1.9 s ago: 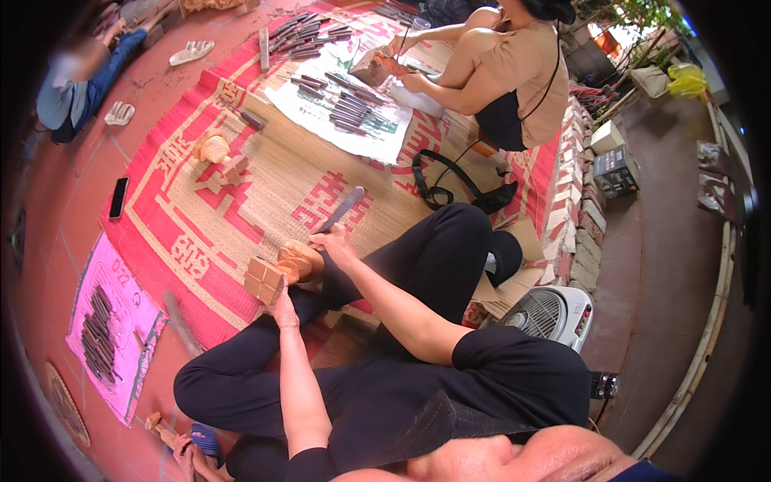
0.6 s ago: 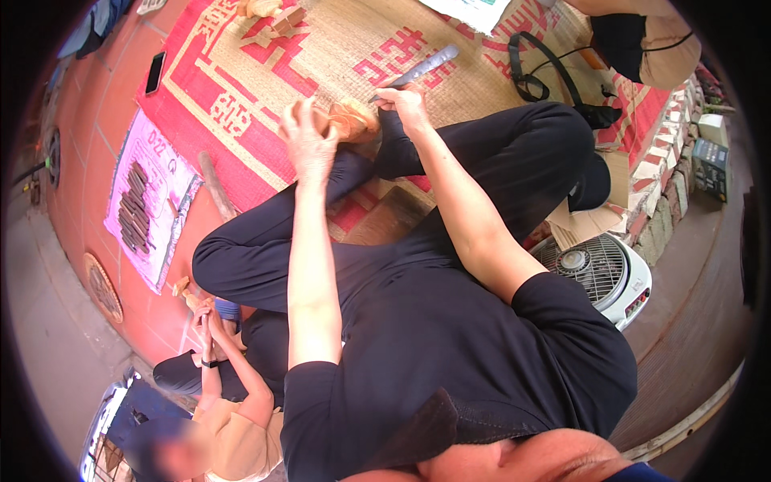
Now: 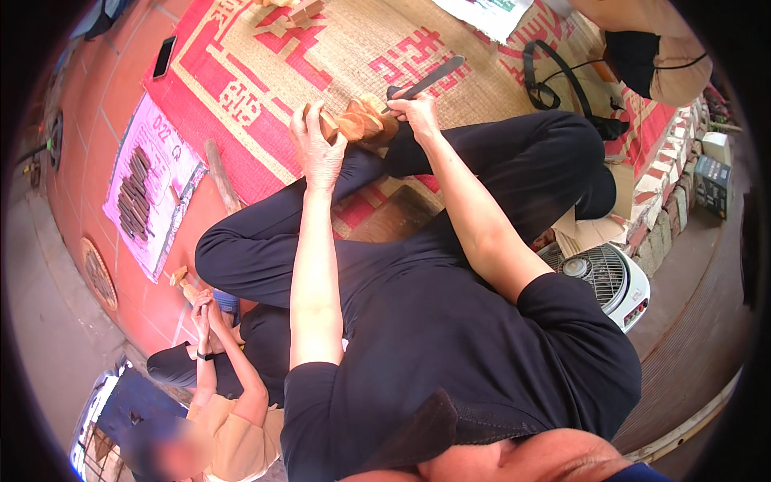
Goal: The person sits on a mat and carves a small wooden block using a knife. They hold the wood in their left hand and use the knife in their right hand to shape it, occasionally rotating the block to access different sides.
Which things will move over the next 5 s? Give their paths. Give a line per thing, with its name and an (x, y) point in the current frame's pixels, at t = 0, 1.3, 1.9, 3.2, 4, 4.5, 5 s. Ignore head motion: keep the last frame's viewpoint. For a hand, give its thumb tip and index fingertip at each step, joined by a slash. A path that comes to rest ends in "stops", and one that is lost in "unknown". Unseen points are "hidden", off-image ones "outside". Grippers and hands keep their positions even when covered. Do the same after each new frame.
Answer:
wooden carving with square base: (355, 123) (352, 119) (344, 122) (329, 134) (331, 133) (352, 118) (347, 115)
long flat steel carving knife: (425, 81) (411, 78) (423, 76) (366, 76) (368, 78) (398, 62) (420, 82)
left hand: (339, 132)/(321, 103) (341, 129)/(324, 102) (348, 132)/(318, 111) (307, 161)/(275, 150) (267, 154)/(267, 157) (358, 128)/(320, 100) (352, 121)/(322, 90)
right hand: (392, 102)/(395, 98) (380, 109)/(383, 109) (387, 97)/(392, 98) (328, 115)/(330, 112) (332, 115)/(333, 113) (357, 90)/(355, 85) (381, 105)/(382, 106)

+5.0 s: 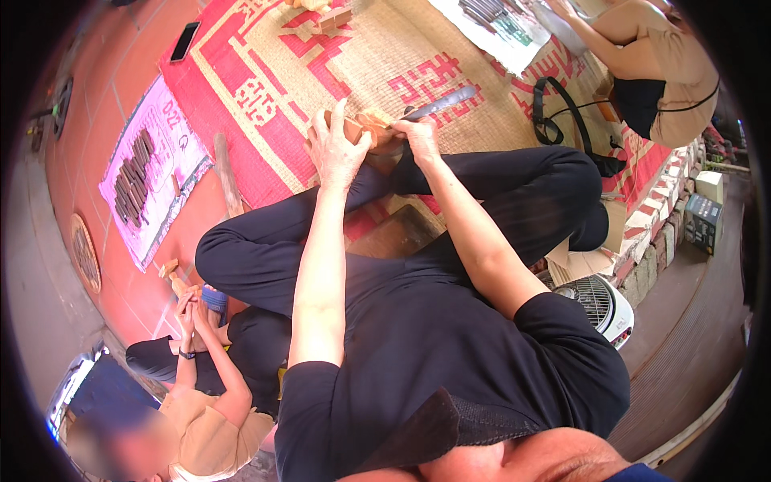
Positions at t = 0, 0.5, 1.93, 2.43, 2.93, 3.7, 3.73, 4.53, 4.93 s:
long flat steel carving knife: (435, 106) (427, 103) (423, 100) (429, 99) (414, 101) (416, 95) (414, 95) (423, 99) (420, 98)

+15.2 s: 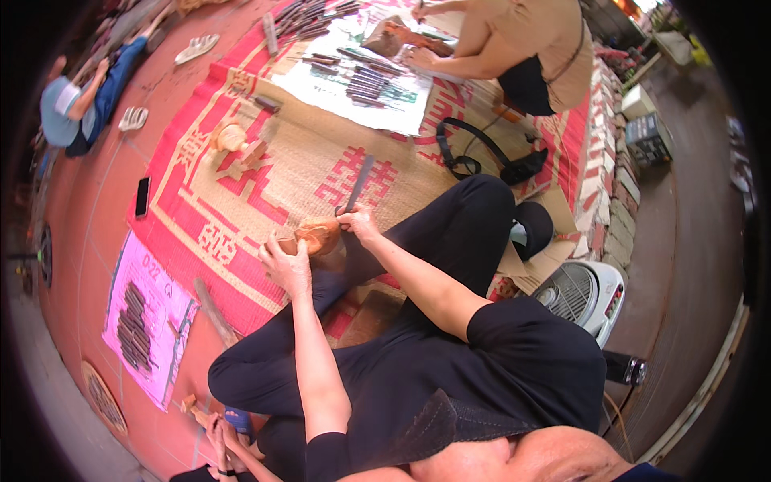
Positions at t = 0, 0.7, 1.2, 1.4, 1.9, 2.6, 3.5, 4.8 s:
long flat steel carving knife: (357, 188) (357, 194) (343, 212) (344, 219) (368, 202) (375, 198) (356, 200) (357, 202)

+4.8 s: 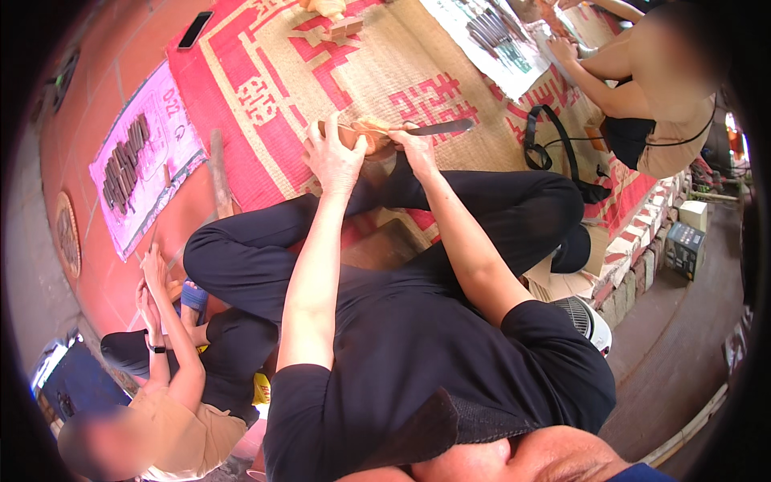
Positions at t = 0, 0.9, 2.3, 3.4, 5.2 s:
wooden carving with square base: (363, 135) (365, 136) (370, 138) (364, 136) (379, 147)
long flat steel carving knife: (434, 129) (449, 127) (450, 132) (447, 132) (375, 67)
left hand: (363, 140)/(336, 115) (363, 140)/(336, 114) (367, 138)/(341, 114) (370, 139)/(343, 113) (176, 142)/(158, 129)
right hand: (397, 131)/(397, 135) (404, 129)/(405, 134) (410, 137)/(407, 130) (407, 134)/(404, 132) (385, 124)/(383, 123)

